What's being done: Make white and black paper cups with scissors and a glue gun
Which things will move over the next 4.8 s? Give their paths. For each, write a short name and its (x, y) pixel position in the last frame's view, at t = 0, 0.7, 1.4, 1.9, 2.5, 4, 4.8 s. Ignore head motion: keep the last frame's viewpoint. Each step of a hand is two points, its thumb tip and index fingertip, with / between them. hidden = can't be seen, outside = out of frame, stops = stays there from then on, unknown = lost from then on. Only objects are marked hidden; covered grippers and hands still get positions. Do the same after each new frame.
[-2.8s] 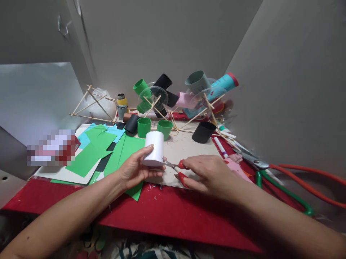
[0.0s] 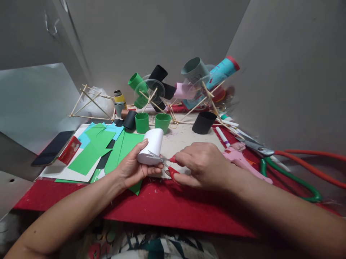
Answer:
white paper cup: (152, 146) (154, 148) (155, 149) (155, 150) (156, 152) (156, 153) (140, 141)
small red-handled scissors: (167, 163) (168, 164) (171, 166) (172, 167) (174, 168) (178, 174) (173, 177)
left hand: (149, 140)/(157, 145) (151, 142)/(159, 146) (153, 144)/(160, 148) (155, 145)/(161, 150) (157, 146)/(160, 153) (159, 151)/(160, 152) (146, 140)/(143, 138)
right hand: (173, 169)/(176, 165) (174, 172)/(181, 171) (176, 171)/(187, 174) (177, 171)/(186, 173) (179, 170)/(189, 173) (183, 176)/(194, 182) (177, 180)/(186, 183)

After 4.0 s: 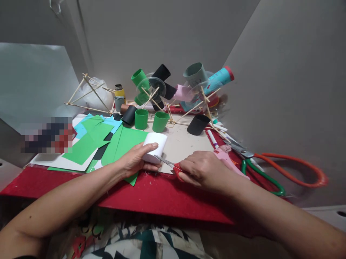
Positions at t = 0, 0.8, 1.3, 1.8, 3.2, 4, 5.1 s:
white paper cup: (155, 147) (140, 134) (154, 140) (165, 148) (165, 148) (175, 138) (194, 140)
small red-handled scissors: (174, 167) (169, 171) (177, 164) (179, 178) (202, 145) (213, 134) (209, 128)
left hand: (159, 144)/(158, 146) (147, 133)/(144, 132) (163, 150)/(154, 133) (156, 156)/(151, 150) (152, 156)/(160, 140) (173, 141)/(164, 147) (194, 154)/(185, 158)
right hand: (178, 169)/(187, 175) (172, 173)/(180, 176) (181, 169)/(183, 173) (186, 188)/(193, 188) (188, 151)/(200, 165) (205, 133)/(203, 150) (214, 120)/(195, 132)

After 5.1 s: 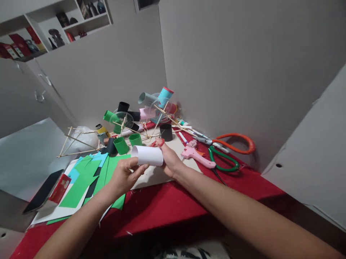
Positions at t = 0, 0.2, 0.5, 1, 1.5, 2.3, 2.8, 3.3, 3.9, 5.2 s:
white paper cup: (148, 155) (149, 156) (152, 154) (157, 153) (156, 154) (161, 151) (152, 149) (148, 150) (122, 157) (131, 162)
small red-handled scissors: (158, 142) (158, 143) (159, 142) (165, 140) (165, 140) (167, 140) (163, 141) (161, 142) (155, 143) (146, 180)
left hand: (148, 166)/(147, 171) (151, 164)/(148, 173) (155, 162)/(151, 171) (163, 163)/(158, 164) (162, 163)/(153, 173) (162, 167)/(162, 154) (163, 161)/(152, 148) (161, 160)/(151, 153) (124, 159)/(133, 159) (130, 163)/(141, 166)
right hand: (155, 136)/(153, 147) (159, 136)/(155, 145) (164, 133)/(157, 144) (170, 130)/(162, 143) (168, 131)/(162, 143) (169, 130)/(160, 142) (161, 132)/(149, 143) (160, 135)/(152, 148) (147, 148)/(150, 150) (150, 179)/(155, 177)

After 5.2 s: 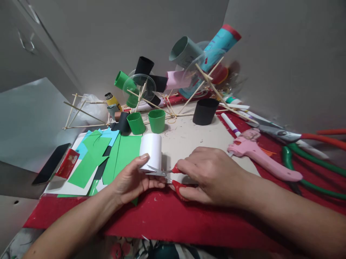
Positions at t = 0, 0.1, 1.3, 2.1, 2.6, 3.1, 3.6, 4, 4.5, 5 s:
white paper cup: (151, 153) (151, 153) (153, 153) (153, 154) (152, 153) (149, 152) (142, 147) (147, 147) (141, 145) (152, 167)
small red-handled scissors: (170, 178) (170, 178) (171, 175) (172, 174) (172, 172) (170, 171) (173, 163) (175, 156) (188, 149) (177, 185)
left hand: (150, 155)/(164, 158) (150, 155)/(164, 158) (152, 155)/(163, 160) (154, 155)/(162, 161) (153, 154)/(160, 162) (153, 153)/(157, 160) (143, 148)/(148, 150) (140, 148)/(148, 146) (135, 150)/(146, 142) (150, 181)/(157, 157)
right hand: (178, 179)/(185, 176) (177, 179)/(185, 176) (179, 178)/(191, 179) (180, 177)/(190, 177) (180, 173)/(189, 176) (177, 175)/(187, 174) (177, 167)/(185, 170) (176, 166)/(188, 169) (177, 164)/(196, 168) (181, 188)/(191, 188)

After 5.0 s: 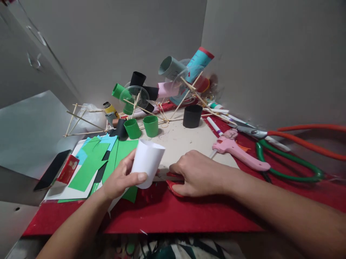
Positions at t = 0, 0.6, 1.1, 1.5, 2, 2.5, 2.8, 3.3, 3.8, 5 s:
white paper cup: (147, 163) (133, 145) (133, 152) (134, 159) (137, 154) (172, 124) (178, 122) (177, 126) (175, 128) (183, 154)
small red-handled scissors: (171, 181) (173, 164) (170, 169) (170, 171) (223, 134) (258, 114) (284, 100) (236, 114) (235, 111) (193, 127)
left hand: (145, 174)/(151, 155) (125, 147)/(140, 142) (126, 151)/(145, 147) (124, 158)/(145, 147) (142, 157)/(145, 150) (189, 132)/(174, 119) (191, 133)/(178, 116) (186, 138)/(176, 118) (180, 133)/(172, 116) (184, 141)/(176, 120)
right hand: (174, 183)/(183, 183) (179, 171)/(191, 172) (174, 175)/(183, 175) (174, 176)/(183, 178) (198, 146)/(208, 152) unknown

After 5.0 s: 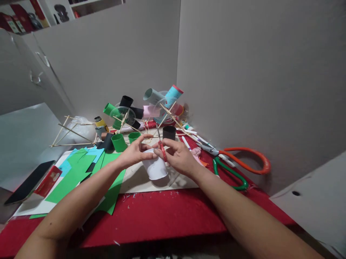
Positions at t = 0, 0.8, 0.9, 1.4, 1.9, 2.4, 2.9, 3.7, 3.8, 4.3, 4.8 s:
white paper cup: (155, 166) (146, 175) (144, 178) (120, 167) (115, 166) (114, 164) (112, 163) (116, 165) (120, 165) (119, 159) (127, 163)
small red-handled scissors: (161, 145) (162, 150) (160, 150) (162, 155) (141, 180) (143, 171) (143, 166) (144, 168) (146, 170) (150, 167) (151, 173)
left hand: (157, 156)/(154, 138) (140, 165)/(159, 169) (140, 166)/(158, 169) (110, 154)/(135, 157) (105, 155)/(126, 154) (107, 154)/(119, 153) (107, 152)/(115, 151) (113, 155)/(121, 155) (113, 155)/(122, 156) (111, 149)/(122, 149) (117, 153)/(129, 152)
right hand: (152, 152)/(158, 155) (152, 160)/(159, 164) (152, 162)/(157, 165) (151, 165)/(150, 161) (142, 186)/(147, 185) (140, 183)/(148, 176) (142, 175)/(150, 174) (141, 178)/(150, 176) (140, 177)/(149, 178) (144, 178)/(155, 174) (143, 182)/(155, 178)

